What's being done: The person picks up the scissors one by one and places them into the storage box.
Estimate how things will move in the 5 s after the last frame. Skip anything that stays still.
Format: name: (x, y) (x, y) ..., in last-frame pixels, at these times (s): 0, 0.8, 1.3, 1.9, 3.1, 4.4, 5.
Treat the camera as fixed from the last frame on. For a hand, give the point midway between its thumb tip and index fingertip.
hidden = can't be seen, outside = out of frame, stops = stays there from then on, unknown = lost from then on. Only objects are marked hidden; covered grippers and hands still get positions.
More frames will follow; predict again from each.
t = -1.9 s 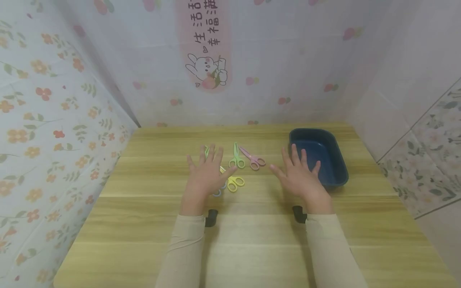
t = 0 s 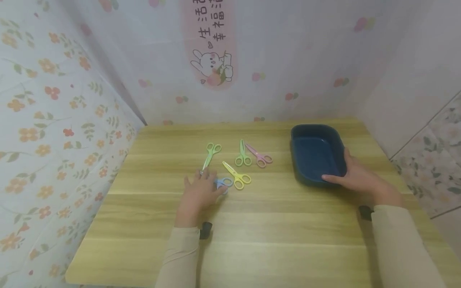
dark blue storage box: (318, 154) (308, 153) (302, 150) stops
blue scissors: (220, 182) (220, 182) (220, 182) (215, 187) (209, 180) (208, 185) (225, 165)
left hand: (223, 180) (221, 182) (218, 186) (221, 185) (217, 197) (203, 199) (218, 176)
right hand: (339, 161) (328, 160) (323, 157) stops

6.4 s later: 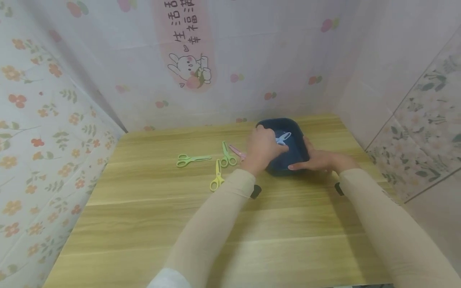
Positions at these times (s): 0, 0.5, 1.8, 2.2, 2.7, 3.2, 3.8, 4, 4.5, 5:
blue scissors: (282, 139) (286, 158) (284, 158) (279, 158) stops
yellow scissors: (218, 177) (218, 177) (218, 177) (218, 177) (218, 177) (218, 177) (218, 174) (217, 174) (212, 161) (237, 132)
left hand: (282, 146) (284, 159) (282, 153) (265, 142) (236, 153) (226, 185) (218, 188) (216, 189) (214, 170) (237, 139)

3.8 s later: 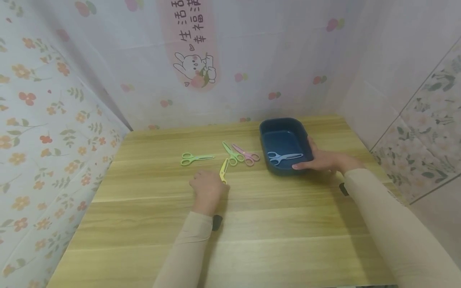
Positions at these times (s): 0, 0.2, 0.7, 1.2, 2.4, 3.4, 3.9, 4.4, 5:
yellow scissors: (223, 172) (223, 172) (218, 159) (243, 131) hidden (290, 132) (284, 132) (282, 134) (280, 139)
left hand: (222, 187) (221, 188) (218, 169) (242, 138) (280, 124) (286, 130) (277, 132) (274, 135) (270, 137)

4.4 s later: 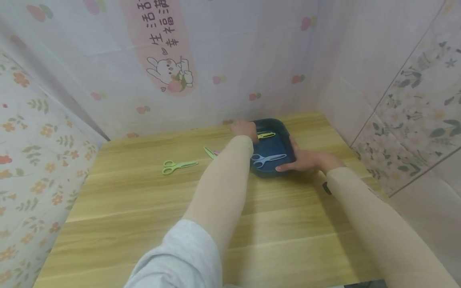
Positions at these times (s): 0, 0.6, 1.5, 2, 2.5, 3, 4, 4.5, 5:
yellow scissors: (264, 136) (262, 141) (257, 142) stops
green scissors: (177, 166) (177, 166) (177, 166) (177, 166) (177, 166) (170, 169) (172, 167) (173, 159) (179, 154)
left hand: (257, 137) (253, 138) (201, 142) (168, 166) (170, 169) (170, 169) (170, 169) (171, 156) (180, 152)

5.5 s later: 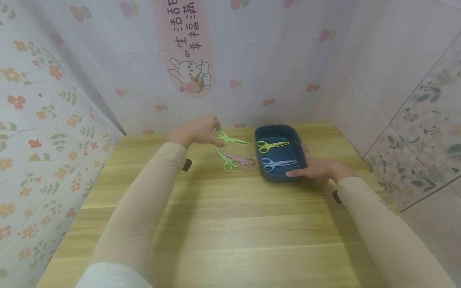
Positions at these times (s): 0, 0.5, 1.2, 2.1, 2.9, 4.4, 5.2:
green scissors: (229, 139) (265, 143) (271, 148) (279, 149) (278, 152) (279, 153) (273, 154)
left hand: (224, 139) (257, 142) (268, 148) (273, 149) (270, 153) (273, 153) (245, 131)

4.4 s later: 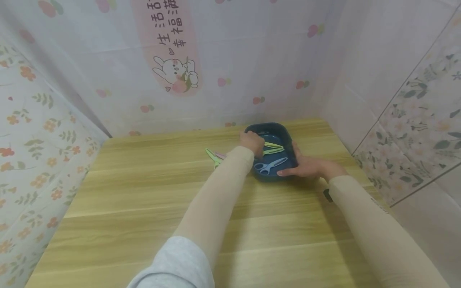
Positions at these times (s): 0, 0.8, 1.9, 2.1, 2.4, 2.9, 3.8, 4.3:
green scissors: (214, 158) (214, 158) (214, 158) (206, 169) (198, 173) (199, 172) (200, 170) (198, 157)
left hand: (263, 153) (234, 131) (208, 166) (201, 163) (193, 165) (192, 173) (194, 173) (196, 156)

